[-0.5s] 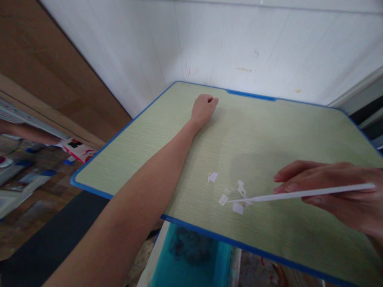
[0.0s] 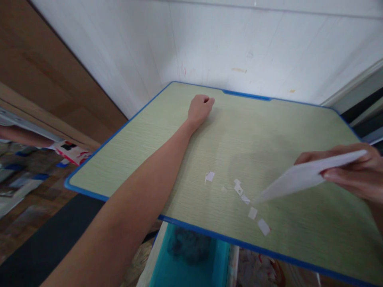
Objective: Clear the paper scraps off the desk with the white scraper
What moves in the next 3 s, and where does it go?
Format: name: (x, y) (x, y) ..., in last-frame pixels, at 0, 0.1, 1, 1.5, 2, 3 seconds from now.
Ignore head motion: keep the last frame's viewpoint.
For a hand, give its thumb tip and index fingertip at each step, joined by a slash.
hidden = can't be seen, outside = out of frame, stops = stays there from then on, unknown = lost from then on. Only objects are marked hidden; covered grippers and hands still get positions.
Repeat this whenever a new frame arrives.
white plastic scraper: (308, 175) (295, 158) (321, 225) (333, 241) (318, 203) (261, 176)
bunch of white paper scraps: (250, 206) (250, 206) (284, 260) (307, 274) hidden hidden
small pale green paper scrap: (224, 189) (224, 189) (224, 189) (224, 189) (224, 189) (216, 198)
right hand: (312, 174)/(309, 167) (298, 162)/(296, 158) (335, 208)/(307, 200) (337, 231)/(323, 235) (328, 188)/(321, 179) (269, 184)/(273, 177)

